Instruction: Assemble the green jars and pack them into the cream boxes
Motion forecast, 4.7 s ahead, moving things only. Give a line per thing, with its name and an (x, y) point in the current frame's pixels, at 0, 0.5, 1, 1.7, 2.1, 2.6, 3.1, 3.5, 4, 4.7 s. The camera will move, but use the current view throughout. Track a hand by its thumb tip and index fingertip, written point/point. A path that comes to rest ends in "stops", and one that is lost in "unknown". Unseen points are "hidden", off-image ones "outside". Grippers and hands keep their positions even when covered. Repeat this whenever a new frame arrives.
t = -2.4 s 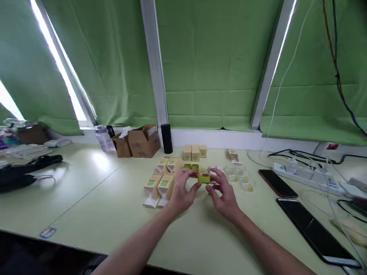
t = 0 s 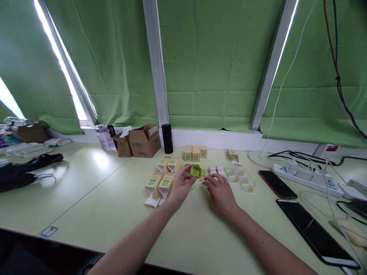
green square jar cap: (196, 171) (196, 172) (195, 171) (198, 173) (201, 176) (202, 177) (202, 178) (205, 180) (205, 182) (205, 184)
left hand: (197, 177)/(194, 166) (197, 176)/(194, 165) (195, 175)/(193, 164) (198, 179)/(196, 167) (199, 182)/(198, 169) (199, 183)/(200, 170) (200, 184)/(201, 171) (203, 188)/(204, 173) (205, 190)/(206, 176) (207, 192)/(206, 177)
right hand: (214, 193)/(203, 185) (207, 189)/(201, 186) (208, 189)/(202, 189) (211, 179)/(208, 176) (215, 175)/(215, 180) (215, 179)/(214, 176) (211, 181)/(210, 178) (213, 184)/(208, 181) (212, 185)/(207, 182) (211, 185)/(207, 186)

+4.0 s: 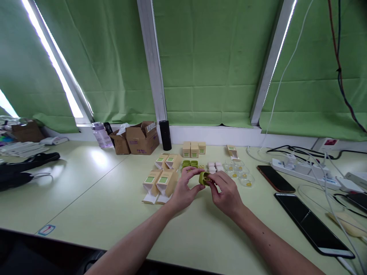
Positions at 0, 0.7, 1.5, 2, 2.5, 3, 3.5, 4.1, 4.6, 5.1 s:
left hand: (203, 186)/(204, 172) (205, 188)/(204, 173) (201, 183)/(200, 169) (198, 180)/(198, 171) (198, 179)/(198, 181) stops
right hand: (211, 181)/(205, 178) (209, 181)/(205, 182) (212, 185)/(207, 174) (210, 183)/(206, 170) stops

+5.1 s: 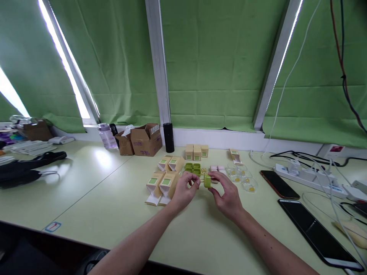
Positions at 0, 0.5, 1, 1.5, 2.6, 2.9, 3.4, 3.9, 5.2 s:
left hand: (200, 181)/(199, 185) (197, 179)/(199, 182) (202, 187)/(203, 173) (203, 188)/(205, 175) (203, 187)/(206, 176) (203, 188)/(205, 176) (203, 187)/(205, 175) (203, 184)/(203, 175) (198, 186)/(201, 172)
right hand: (211, 186)/(209, 174) (213, 187)/(209, 174) (214, 188)/(207, 174) (212, 189)/(207, 184) (211, 189)/(205, 184) (211, 189)/(204, 184) (211, 189)/(204, 182) (211, 189)/(209, 174) (209, 186)/(208, 173)

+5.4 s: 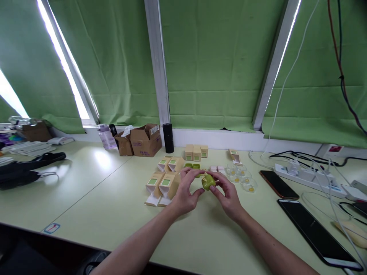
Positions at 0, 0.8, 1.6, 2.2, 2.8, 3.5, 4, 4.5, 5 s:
green square jar cap: (208, 182) (199, 174) (199, 174) (198, 174) (198, 175) (199, 175) (201, 177) (203, 180) (205, 182)
small cream loop handle: (205, 177) (194, 174) hidden hidden hidden hidden hidden hidden hidden
left hand: (202, 189)/(205, 174) (199, 177)/(196, 167) (198, 179)/(196, 168) (197, 177)/(195, 168) (198, 178)/(196, 169) (199, 175)/(198, 169) (202, 179)/(202, 171) (205, 182)/(203, 173) (206, 188)/(201, 178)
right hand: (210, 185)/(207, 174) (221, 176)/(219, 172) (216, 178)/(216, 175) (218, 176)/(212, 175) (216, 182)/(214, 174) (214, 177)/(210, 173) (209, 179)/(208, 176) (208, 180)/(206, 179) (209, 178)/(206, 179)

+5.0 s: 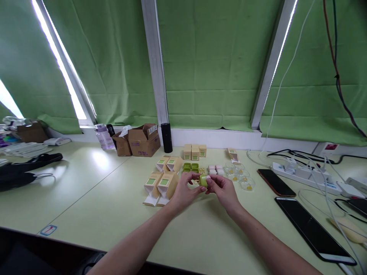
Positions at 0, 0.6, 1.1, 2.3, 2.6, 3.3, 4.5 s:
green square jar cap: (203, 181) (201, 179) (199, 174) (200, 179) stops
left hand: (204, 188)/(200, 177) (204, 187)/(202, 172) (200, 181)/(199, 167) (204, 183)/(205, 172) stops
right hand: (207, 178)/(205, 179) (207, 179)/(205, 177) (203, 183)/(205, 179) (205, 187)/(201, 178) stops

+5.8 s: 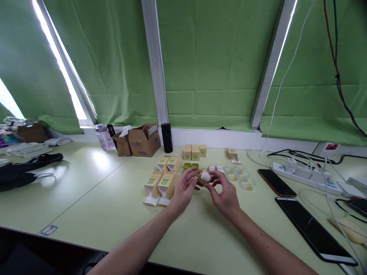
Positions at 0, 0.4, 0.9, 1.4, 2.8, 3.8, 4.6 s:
green square jar cap: (202, 180) (204, 178) (205, 180) (204, 181) (195, 171) stops
small cream loop handle: hidden (201, 183) (204, 184) (204, 182) (190, 169) stops
pale pink rounded cube insert: (205, 176) (207, 175) (209, 175) hidden (199, 172) stops
clear jar with yellow label: (247, 184) (247, 184) (247, 184) (247, 184) hidden (212, 180) (205, 185)
left hand: (198, 177)/(197, 169) (196, 176)/(197, 175) (201, 188)/(205, 174) (206, 187)/(205, 174) (198, 174)/(195, 172) (195, 170)/(195, 173) (193, 169)/(195, 173)
right hand: (207, 183)/(209, 174) (208, 179)/(209, 174) (211, 175)/(209, 175) (214, 175)/(209, 181) (227, 189)/(221, 188) (217, 176)/(210, 174) (202, 192)/(206, 174)

